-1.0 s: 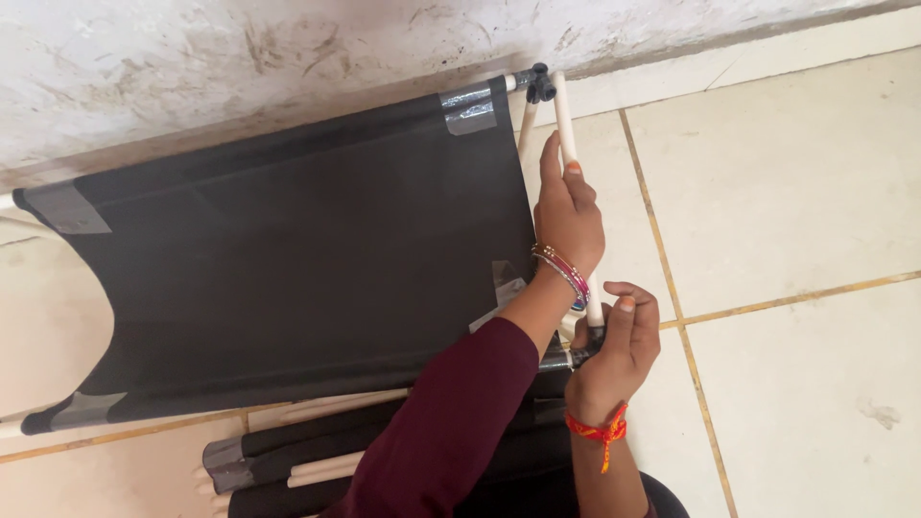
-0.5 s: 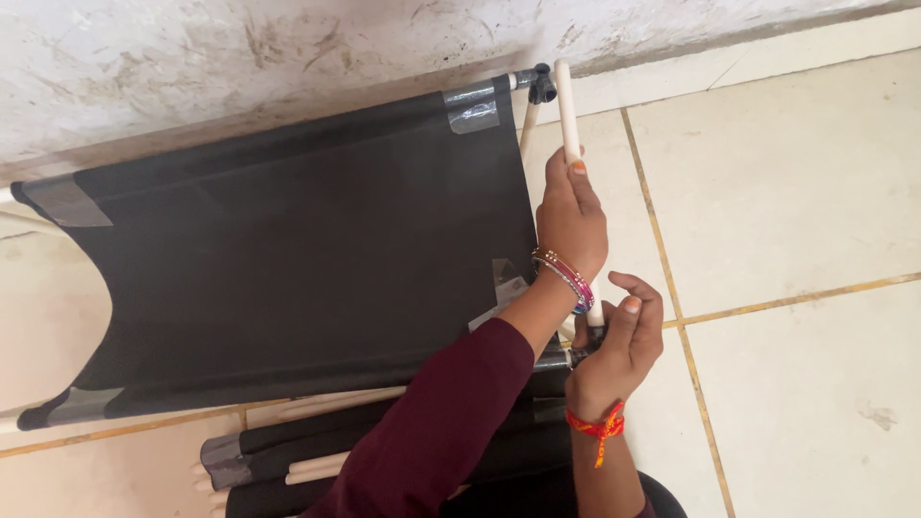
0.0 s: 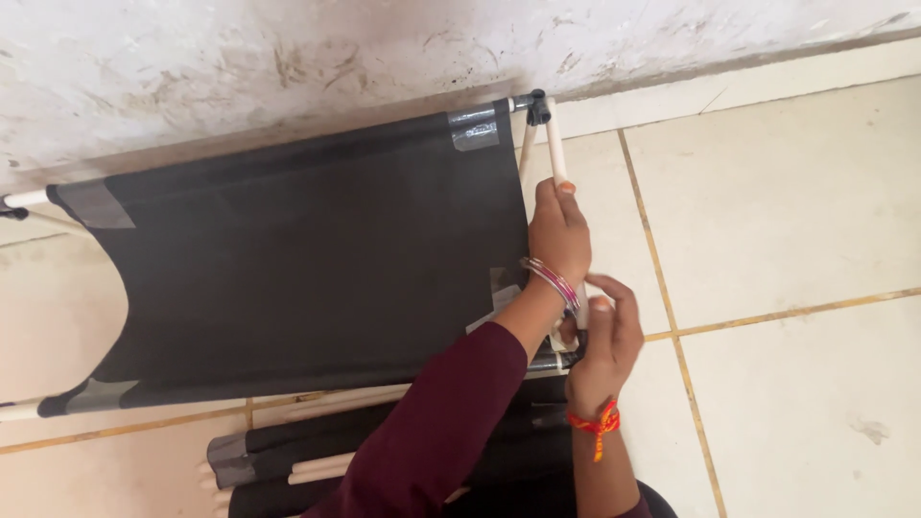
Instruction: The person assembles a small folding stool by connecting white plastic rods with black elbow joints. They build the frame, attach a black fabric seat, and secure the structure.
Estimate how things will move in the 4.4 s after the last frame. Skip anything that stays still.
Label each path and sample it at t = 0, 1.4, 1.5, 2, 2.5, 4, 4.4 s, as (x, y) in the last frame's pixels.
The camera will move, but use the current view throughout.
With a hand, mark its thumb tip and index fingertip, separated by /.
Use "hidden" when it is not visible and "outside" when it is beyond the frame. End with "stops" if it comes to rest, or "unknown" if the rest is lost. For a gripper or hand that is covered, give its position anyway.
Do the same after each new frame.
white plastic rod: (567, 216) (562, 223) (561, 224) (558, 223) (551, 228) (571, 208) (571, 208)
stool frame with black fabric seat: (309, 262) (291, 264) (292, 262) (285, 262) (294, 263) (306, 239) (331, 251)
left hand: (565, 185)/(569, 188) (523, 68)/(536, 93) (523, 69)/(537, 93) (515, 63)/(531, 91) (529, 67)/(534, 90) (498, 227)/(496, 183) outside
right hand: (604, 295)/(589, 277) (571, 311)/(578, 271) (570, 311)/(576, 271) (565, 310)/(577, 267) (556, 307)/(568, 267) (617, 265)/(587, 246) (599, 298)/(614, 278)

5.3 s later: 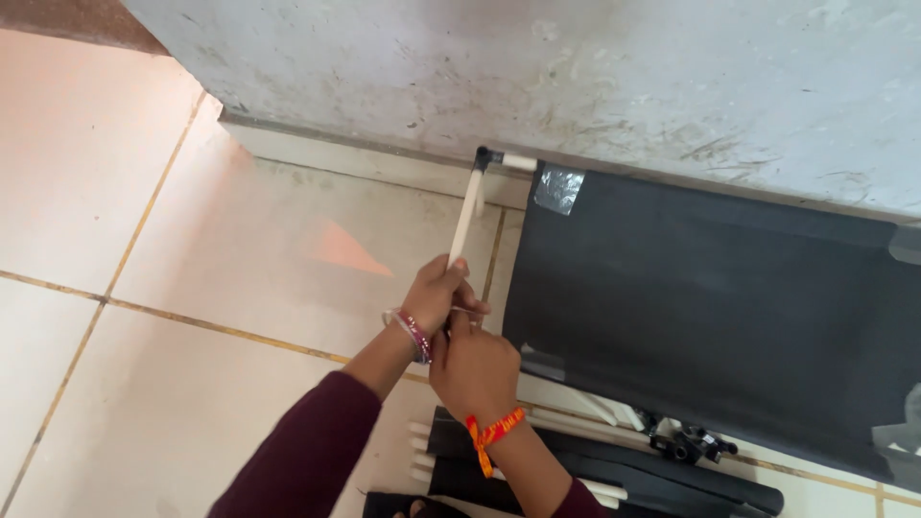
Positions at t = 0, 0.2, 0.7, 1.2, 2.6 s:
white plastic rod: (456, 248) (464, 234) (472, 251) (469, 254) (457, 267)
stool frame with black fabric seat: (719, 309) (710, 296) (694, 311) (700, 328) (690, 327)
left hand: (462, 255)/(464, 274) (467, 241)/(464, 262) (473, 271)/(478, 277) (479, 227)/(469, 236) (470, 199)/(478, 223)
right hand: (433, 334)/(453, 337) (433, 337)/(448, 342) (488, 174)/(486, 149) (475, 169)/(482, 167) (462, 175)/(471, 178)

